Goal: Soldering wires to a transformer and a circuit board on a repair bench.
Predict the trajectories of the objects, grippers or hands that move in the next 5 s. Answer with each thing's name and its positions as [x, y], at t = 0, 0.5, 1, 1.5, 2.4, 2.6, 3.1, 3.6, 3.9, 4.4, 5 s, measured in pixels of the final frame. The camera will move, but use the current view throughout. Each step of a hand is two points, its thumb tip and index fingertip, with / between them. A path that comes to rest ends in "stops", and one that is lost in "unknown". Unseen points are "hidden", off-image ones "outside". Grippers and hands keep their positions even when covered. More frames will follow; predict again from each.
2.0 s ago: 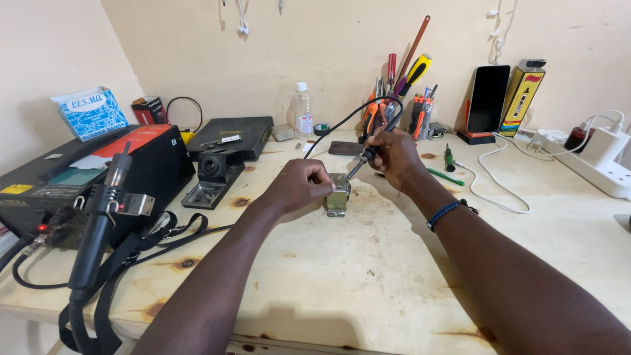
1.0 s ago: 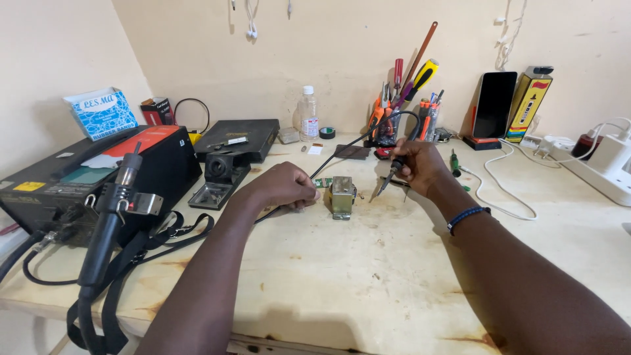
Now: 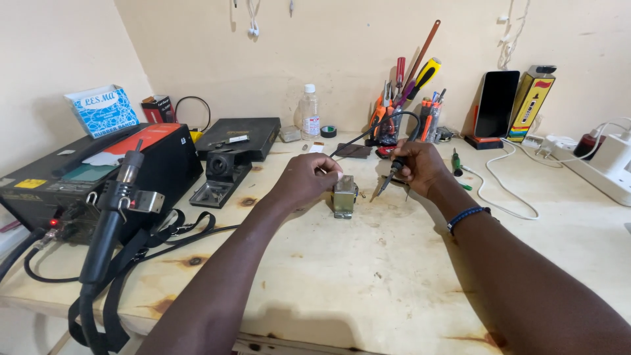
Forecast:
black soldering iron: [396, 166] [396, 166] [395, 166] [395, 163] [376, 147] [375, 146] [373, 144] [373, 144] [373, 144] [374, 144] [383, 148]
right hand: [396, 152]/[399, 145] [395, 153]/[397, 147] [395, 153]/[398, 148] [395, 152]/[397, 145] [378, 134]/[384, 131] [378, 133]/[385, 130] [374, 132]/[379, 127] [373, 132]/[378, 128] [372, 132]/[379, 127] [375, 131]/[381, 127] [386, 135]/[392, 133]

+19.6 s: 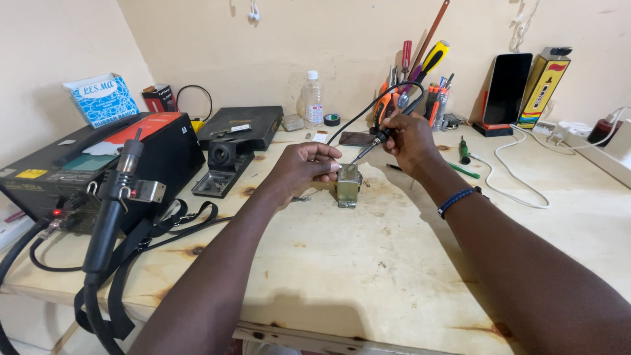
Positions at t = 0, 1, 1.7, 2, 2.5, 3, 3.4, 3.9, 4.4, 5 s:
right hand: [386, 122]/[393, 116] [375, 118]/[383, 113] [374, 119]/[383, 113] [374, 118]/[383, 112] [374, 118]/[383, 111] [374, 118]/[383, 112] [374, 118]/[382, 111] [374, 118]/[383, 112] [377, 117]/[385, 112] [380, 118]/[388, 113]

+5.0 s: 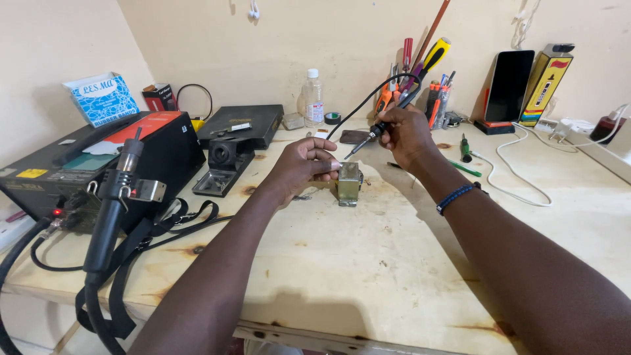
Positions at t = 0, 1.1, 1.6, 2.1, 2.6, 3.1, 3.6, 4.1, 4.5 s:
black soldering iron: [379, 128] [382, 126] [378, 117] [367, 118] stops
left hand: [336, 166]/[335, 150] [338, 170]/[341, 164] stops
right hand: [381, 116]/[389, 111] [385, 113]/[393, 105] [375, 103]/[380, 92] [362, 113]/[362, 97] stops

